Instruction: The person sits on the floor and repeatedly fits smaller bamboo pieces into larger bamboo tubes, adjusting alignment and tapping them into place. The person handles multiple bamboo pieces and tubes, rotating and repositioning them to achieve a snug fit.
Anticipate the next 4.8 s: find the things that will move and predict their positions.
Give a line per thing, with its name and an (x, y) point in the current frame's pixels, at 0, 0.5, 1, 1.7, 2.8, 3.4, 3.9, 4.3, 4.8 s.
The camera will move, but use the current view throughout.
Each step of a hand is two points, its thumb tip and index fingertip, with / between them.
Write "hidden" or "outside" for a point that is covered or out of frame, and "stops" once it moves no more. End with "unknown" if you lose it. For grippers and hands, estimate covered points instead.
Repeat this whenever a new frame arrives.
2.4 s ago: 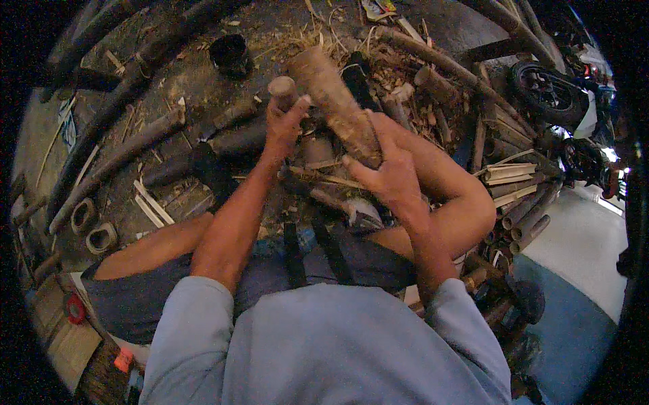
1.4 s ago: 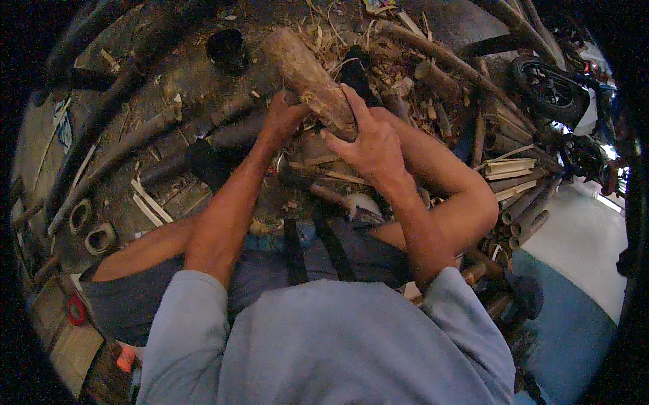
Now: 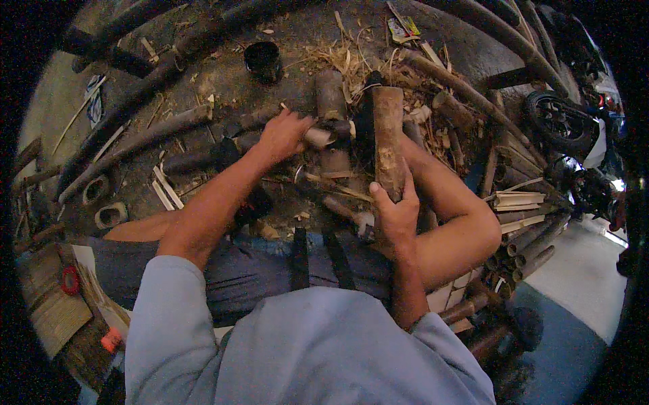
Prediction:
thick wooden log mallet: (388, 142) (409, 141) (424, 146) (422, 147) (408, 162) (390, 135) (367, 96) (387, 68) (404, 110)
chisel with round wooden handle: (312, 136) (302, 100) (361, 137) (365, 158) (360, 164) (355, 150) (344, 113) (345, 101) (362, 161)
left hand: (297, 140)/(308, 118) (315, 110)/(305, 97) (371, 147)/(362, 125) (367, 166)/(372, 144) (359, 172)/(365, 155) (364, 156)/(364, 137) (362, 123)/(362, 108) (359, 112)/(356, 97) (365, 166)/(368, 142)
right hand: (371, 187)/(401, 159) (387, 184)/(409, 166) (399, 187)/(420, 171) (400, 194)/(420, 176) (368, 211)/(408, 179) (376, 182)/(408, 157) (378, 147)/(404, 107) (381, 115)/(413, 82) (391, 155)/(411, 133)

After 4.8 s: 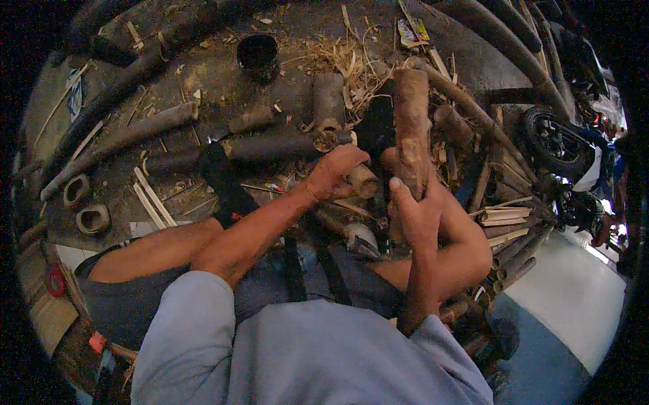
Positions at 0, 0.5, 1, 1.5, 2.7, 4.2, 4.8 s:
thick wooden log mallet: (412, 132) (413, 154) (419, 153) (416, 156) (421, 118) (418, 155) (425, 157)
chisel with round wooden handle: (358, 175) (360, 171) (360, 168) (358, 166) (343, 139) (359, 176) (359, 168)
left hand: (360, 181)/(366, 156) (360, 178)/(364, 154) (361, 176)/(363, 148) (359, 174)/(361, 147) (357, 147)/(348, 129) (359, 177)/(360, 159) (364, 166)/(359, 148)
right hand: (393, 180)/(414, 155) (394, 205)/(415, 185) (395, 208)/(419, 184) (391, 211)/(418, 187) (383, 181)/(425, 140) (385, 214)/(421, 185) (385, 214)/(423, 182)

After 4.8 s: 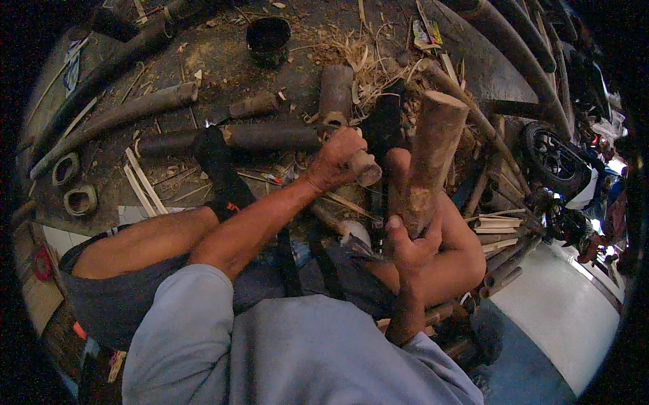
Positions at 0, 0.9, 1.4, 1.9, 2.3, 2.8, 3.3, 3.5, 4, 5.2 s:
thick wooden log mallet: (431, 162) (417, 104) (383, 107) (430, 162) (439, 140) (394, 96) (440, 131) (487, 154) hidden (425, 197)
chisel with round wooden handle: (361, 165) (349, 129) (353, 121) (374, 161) (370, 150) (330, 88) (305, 59) (302, 69) (256, 92) hidden
left hand: (366, 164)/(364, 145) (357, 137)/(352, 114) (369, 134)/(362, 112) (373, 172)/(375, 148) (376, 160)/(372, 139) (350, 101)/(345, 87) (335, 72)/(328, 69) (305, 83)/(296, 60) (261, 106)/(257, 81) (274, 128)/(275, 105)
right hand: (386, 215)/(426, 186) (391, 163)/(435, 126) (382, 164)/(413, 124) (401, 207)/(435, 178) (393, 187)/(433, 154) (386, 153)/(422, 116) (419, 188)/(461, 154) (477, 203)/(508, 177) (429, 225)/(446, 215) (393, 218)/(386, 210)

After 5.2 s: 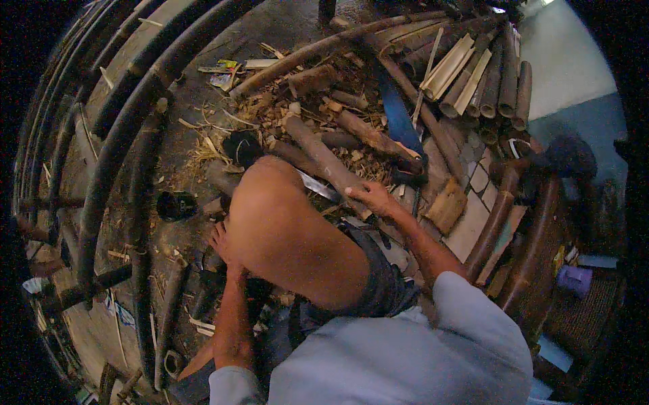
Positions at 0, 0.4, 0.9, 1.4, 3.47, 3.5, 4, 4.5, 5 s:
light brown bamboo tube: (322, 157) (295, 118) (177, 164) (154, 220) (191, 205) (194, 204) (195, 230) (210, 222) (268, 250)
light brown bamboo tube: (299, 162) (304, 163) (309, 164) (315, 165) (351, 192) stops
left hand: (240, 229)/(226, 218) (236, 211)/(215, 201) (171, 185)/(134, 168) (162, 218)/(154, 217) (214, 201)/(197, 196) (219, 201)/(201, 195) (253, 198)/(224, 187) (262, 197)/(237, 183) (256, 223)/(232, 212)
right hand: (346, 191)/(351, 187) (345, 162)/(353, 127) (224, 156)/(219, 96) (340, 187)/(350, 167) (354, 147)/(363, 127) (343, 150)/(351, 130) (142, 283)/(114, 215) (166, 263)/(165, 209) (303, 302)/(284, 277)

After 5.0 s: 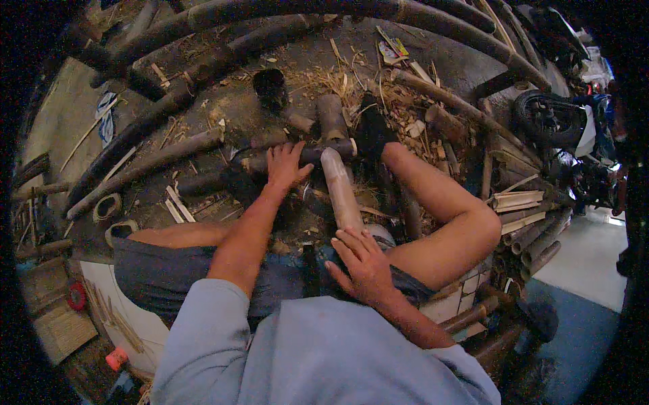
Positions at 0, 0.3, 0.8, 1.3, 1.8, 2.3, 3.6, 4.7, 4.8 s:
light brown bamboo tube: (343, 200) (343, 215) (343, 216) (340, 216) (345, 216) (341, 218) (350, 220) (472, 179) (472, 179)
left hand: (310, 168)/(300, 142) (315, 165)/(299, 142) (303, 168)/(300, 140) (303, 169)/(301, 142) (303, 168)/(300, 141) (303, 168)/(299, 140) (297, 170)/(293, 143) (252, 146)/(262, 146) (248, 144)/(253, 146)
right hand: (328, 264)/(336, 232) (344, 241)/(356, 220) (343, 237)/(342, 235) (345, 236)/(344, 236) (351, 234)/(348, 237) (351, 229)/(336, 242) (356, 241)/(340, 256) (498, 225)/(499, 224) (510, 221)/(515, 218)

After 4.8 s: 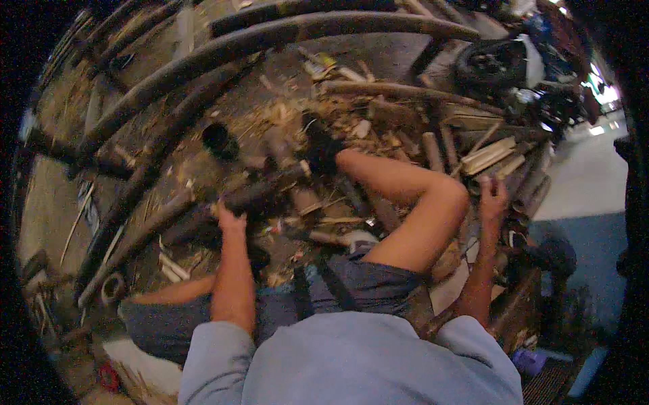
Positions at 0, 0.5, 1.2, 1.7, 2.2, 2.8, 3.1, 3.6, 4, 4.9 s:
long dark bamboo pole: (231, 206) (123, 155) (239, 204) (235, 206) (238, 204) (232, 210) stops
light brown bamboo tube: (383, 211) (383, 211) (383, 211) (383, 211) (383, 211) (383, 211) (383, 211) (371, 194) (407, 137) (272, 177)
left hand: (217, 197)/(223, 197) (152, 131)/(130, 140) (248, 217)/(238, 192) (285, 199)/(275, 175) (278, 202)/(270, 177) (264, 209)/(255, 184) (254, 204)/(242, 183) (247, 202)/(235, 187) (290, 156)/(275, 128) (236, 143)/(268, 143)
right hand: (483, 177)/(488, 172) (306, 188)/(316, 170) (299, 210)/(314, 191) (306, 205)/(316, 188) (302, 209)/(306, 196) (466, 144)/(458, 130) (431, 199)/(438, 195) (374, 231)/(390, 226) (419, 182)/(438, 170) (297, 219)/(299, 218)

